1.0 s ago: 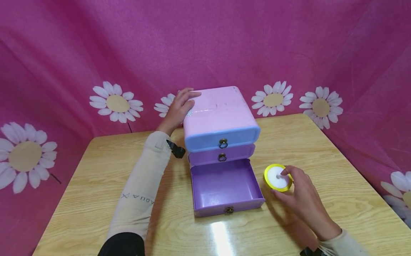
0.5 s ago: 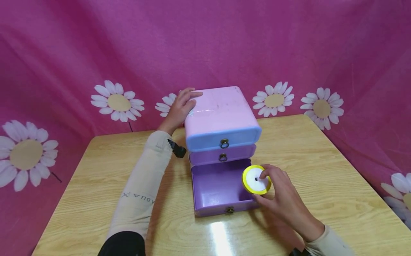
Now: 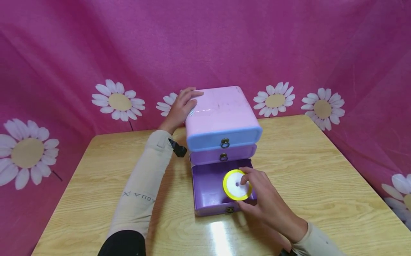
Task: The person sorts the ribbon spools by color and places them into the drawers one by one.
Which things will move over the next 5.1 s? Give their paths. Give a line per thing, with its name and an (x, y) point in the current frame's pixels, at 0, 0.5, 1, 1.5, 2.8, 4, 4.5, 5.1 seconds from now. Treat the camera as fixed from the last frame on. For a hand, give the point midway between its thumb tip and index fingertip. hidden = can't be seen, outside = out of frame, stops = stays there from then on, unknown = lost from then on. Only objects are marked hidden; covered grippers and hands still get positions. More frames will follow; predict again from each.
yellow ribbon spool: (237, 185) (230, 188) (227, 188) (227, 184) (226, 174) (224, 182) stops
right hand: (242, 191) (236, 195) (234, 196) (234, 192) (230, 177) (228, 187) (228, 189) (235, 186)

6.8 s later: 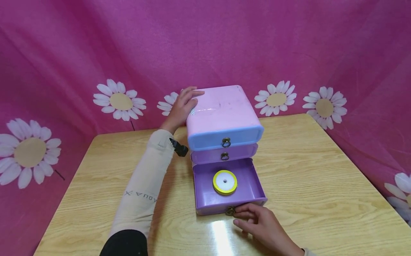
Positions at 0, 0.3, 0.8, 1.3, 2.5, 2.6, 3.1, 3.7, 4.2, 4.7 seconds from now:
purple plastic drawer with ring pull: (228, 190) (228, 190) (228, 190) (228, 188) (225, 175) (225, 174) (223, 171) (222, 169) stops
right hand: (237, 212) (236, 211) (236, 211) (236, 207) (231, 181) (231, 179) (229, 175) (228, 172) stops

